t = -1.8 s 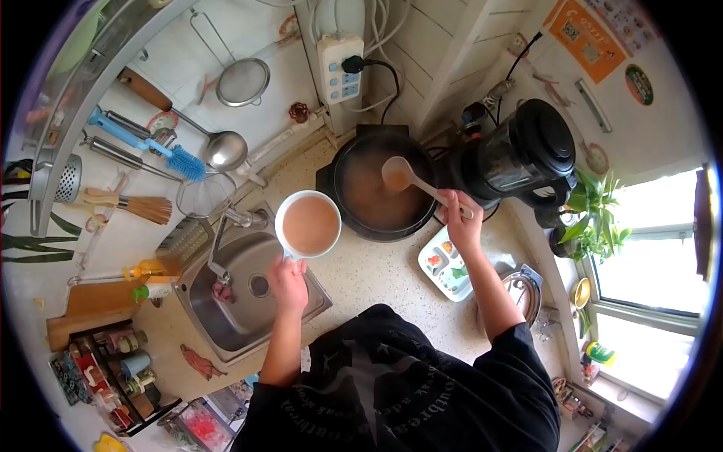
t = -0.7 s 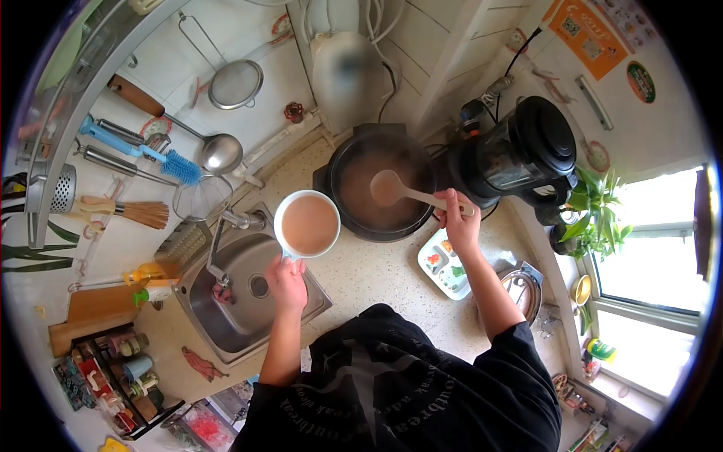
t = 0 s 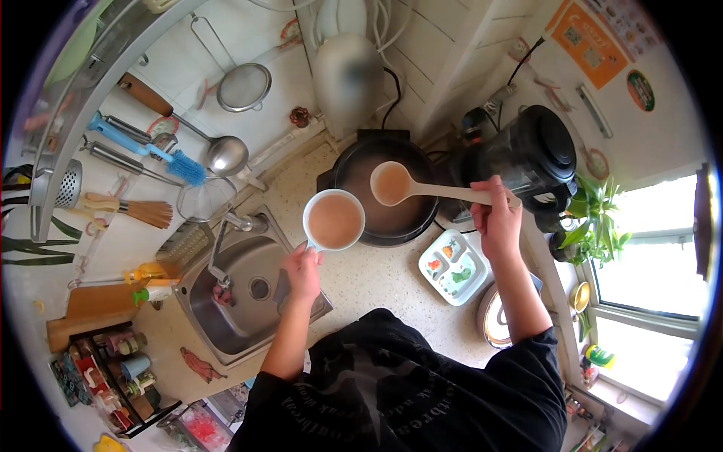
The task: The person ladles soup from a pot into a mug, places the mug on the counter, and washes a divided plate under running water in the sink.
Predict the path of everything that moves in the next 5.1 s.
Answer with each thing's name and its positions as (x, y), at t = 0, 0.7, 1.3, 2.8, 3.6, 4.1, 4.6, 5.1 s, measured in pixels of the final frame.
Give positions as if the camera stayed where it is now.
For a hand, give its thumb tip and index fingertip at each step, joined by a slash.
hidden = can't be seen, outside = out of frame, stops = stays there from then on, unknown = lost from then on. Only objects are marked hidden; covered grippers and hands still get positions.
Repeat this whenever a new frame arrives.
light blue mug: (333, 220) (356, 223) (354, 223) (316, 226) (340, 220) (358, 227) (355, 223) (338, 232)
beige plastic ladle: (420, 189) (396, 202) (393, 211) (420, 191) (422, 191) (397, 208) (386, 229) (426, 181)
left hand: (312, 249)/(317, 257) (332, 243)/(337, 251) (331, 246)/(332, 258) (295, 257)/(297, 268) (317, 248)/(321, 257) (332, 245)/(341, 251) (330, 249)/(339, 254) (316, 261)/(319, 270)
right hand: (498, 177)/(475, 186) (474, 219)/(451, 224) (470, 263)/(453, 253) (467, 190)/(452, 196) (504, 178)/(480, 188) (474, 207)/(450, 216) (428, 299)/(424, 278) (458, 218)/(453, 208)

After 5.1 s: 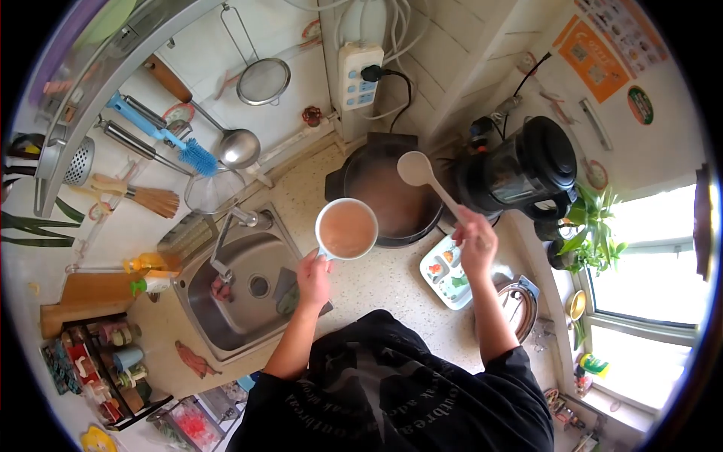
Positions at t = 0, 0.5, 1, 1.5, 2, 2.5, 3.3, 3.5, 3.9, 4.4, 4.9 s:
light blue mug: (347, 229) (323, 249) (332, 271) (362, 313) (404, 370) (458, 409) (505, 398) (506, 391) (504, 375) stops
beige plastic ladle: (433, 184) (409, 202) (398, 208) stops
left hand: (324, 257)/(326, 266) (303, 276)/(304, 285) (308, 297)/(307, 307) (327, 325)/(329, 334) (370, 370)/(373, 374) (440, 408)/(439, 408) (491, 401)/(485, 403) (493, 394)/(487, 396) (491, 379)/(486, 382) (492, 377)/(486, 376) (459, 345)/(452, 337)
right hand: (464, 220)/(459, 211) (412, 243)/(413, 221) (422, 292)/(431, 278) (375, 350)/(405, 317) (392, 393)/(430, 377) (445, 425)/(477, 415) (498, 410)/(519, 400) (500, 403)/(520, 392) (500, 388)/(518, 374) (499, 386)/(518, 373) (487, 408)/(496, 403)

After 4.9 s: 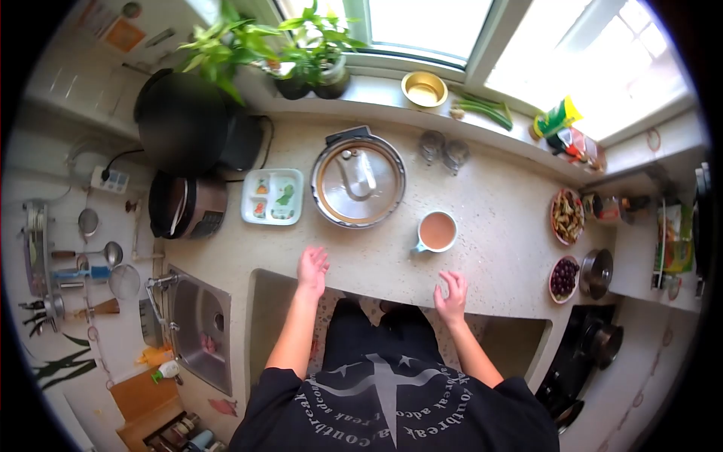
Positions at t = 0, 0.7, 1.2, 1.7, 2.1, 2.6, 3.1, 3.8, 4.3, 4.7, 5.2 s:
divided plate with dinosaur pictures: (272, 197) (273, 197) (258, 212) (240, 298) (213, 339) (198, 368) (201, 366) (203, 361) (206, 360) (204, 357) (200, 350)
left hand: (311, 248)/(314, 245) (263, 216)/(269, 221) (250, 233)/(253, 230) (240, 321)/(241, 315) (221, 358)/(221, 350) (210, 381)/(208, 372) (213, 378)/(210, 373) (212, 372)/(212, 369) (215, 374)/(214, 369) (214, 371)/(209, 364) (212, 363)/(202, 355)
right hand: (438, 287)/(443, 274) (316, 271)/(314, 260) (305, 270)/(305, 252) (270, 292)/(270, 288) (237, 336)/(238, 334) (218, 346)/(223, 343) (211, 314)/(205, 308) (226, 314)/(219, 311) (218, 319)/(215, 317) (194, 339)/(187, 336) (195, 335)/(196, 331)

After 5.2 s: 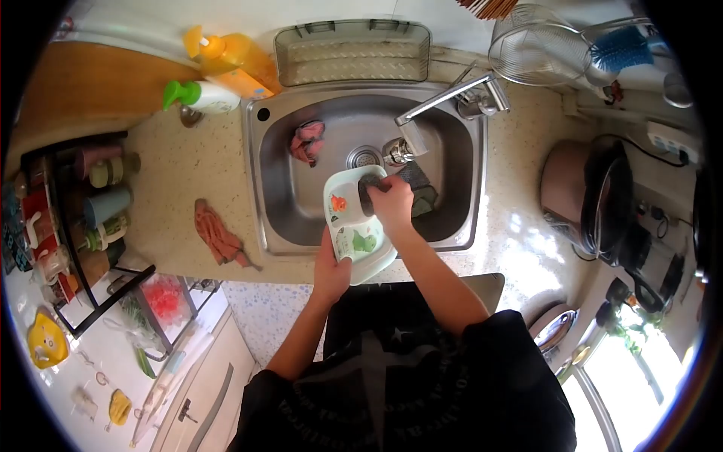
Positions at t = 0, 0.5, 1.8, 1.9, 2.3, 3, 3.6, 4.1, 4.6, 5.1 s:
divided plate with dinosaur pictures: (359, 225) (358, 226) (360, 233) (359, 236) (357, 237) (348, 230) (338, 205) (341, 198) (343, 203) (377, 188)
steel wool scrubber: (369, 192) (369, 192) (364, 174) (360, 177) (344, 180) (352, 195) (359, 214) (344, 242) (387, 185) (426, 132)
left hand: (345, 260)/(340, 222) (339, 265)/(335, 223) (340, 265)/(338, 227) (338, 268)/(336, 229) (336, 268)/(335, 233) (330, 270)/(325, 232) (329, 238)/(319, 215) (313, 220)/(317, 209) (327, 219)/(321, 208) (359, 204)/(356, 192)
right hand: (369, 188)/(377, 184) (384, 195)/(380, 184) (374, 181)/(371, 169) (370, 185)/(368, 175) (355, 187)/(350, 171) (360, 196)/(356, 182) (370, 218)/(366, 206) (356, 242)/(351, 238) (418, 177)/(429, 153) (427, 142)/(449, 108)

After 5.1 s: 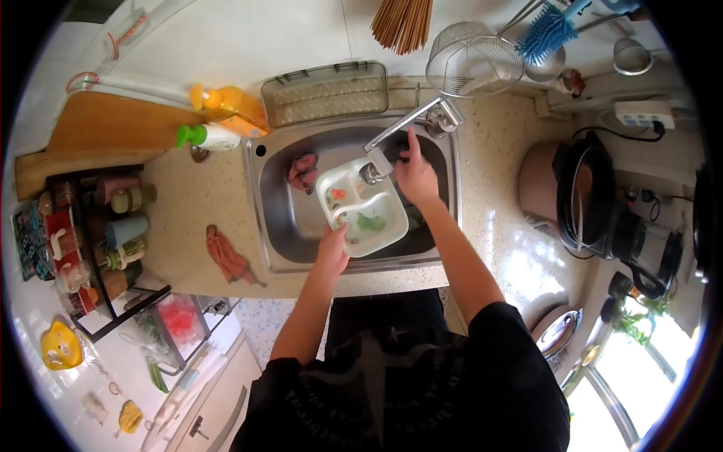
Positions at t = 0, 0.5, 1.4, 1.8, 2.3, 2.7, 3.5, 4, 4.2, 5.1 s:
divided plate with dinosaur pictures: (361, 208) (365, 207) (359, 189) (368, 189) (368, 197) (379, 208) (345, 194) (316, 200) (303, 212) (212, 216)
left hand: (345, 223)/(344, 213) (346, 219)/(347, 212) (331, 195)/(340, 193) (325, 190)/(349, 184) (332, 199)/(351, 196) (357, 208)/(361, 209) (331, 206)/(327, 200) (310, 233)/(297, 214) (296, 239)/(285, 225) (195, 241)/(197, 231)
right hand: (399, 163)/(415, 131) (385, 179)/(388, 169) (394, 181)/(390, 181) (404, 190)/(399, 185) (405, 187)/(400, 190) (412, 197)/(416, 195) (403, 168)/(408, 140) (400, 136)/(406, 104) (400, 157)/(397, 135) (208, 160)/(183, 144)

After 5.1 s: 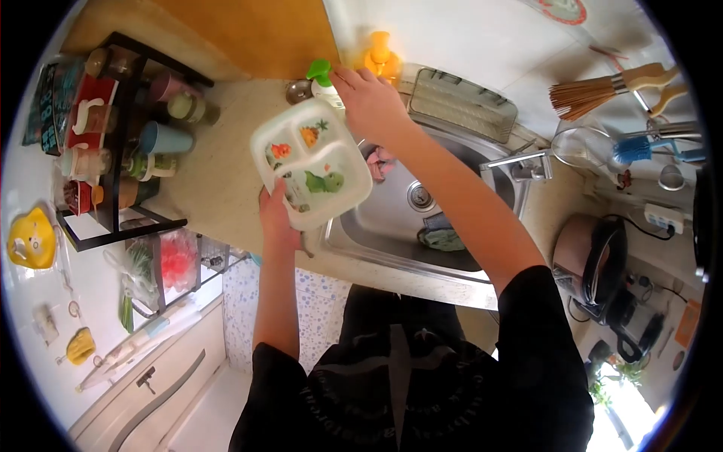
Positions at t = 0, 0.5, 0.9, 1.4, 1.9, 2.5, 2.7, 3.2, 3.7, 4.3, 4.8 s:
divided plate with dinosaur pictures: (311, 163) (297, 134) (307, 155) (380, 210) (414, 221) (437, 239) (437, 245) (438, 256) (436, 248) (420, 235) (416, 205)
left hand: (281, 181)/(281, 171) (267, 147)/(271, 141) (278, 168)/(281, 162) (348, 206)/(352, 202) (387, 224)/(387, 218) (406, 241)/(408, 238) (406, 242)/(410, 239) (406, 249)/(406, 246) (402, 244)/(401, 243) (391, 227)/(390, 228) (388, 222)/(387, 212)
right hand: (356, 105)/(338, 75) (336, 91)/(323, 70) (343, 114)/(332, 88) (423, 222)/(414, 191) (430, 245)/(439, 216) (422, 266)/(421, 230) (421, 259)/(423, 218) (412, 254)/(416, 203) (402, 246)/(416, 193) (452, 247)/(459, 212) (406, 278)/(416, 242)

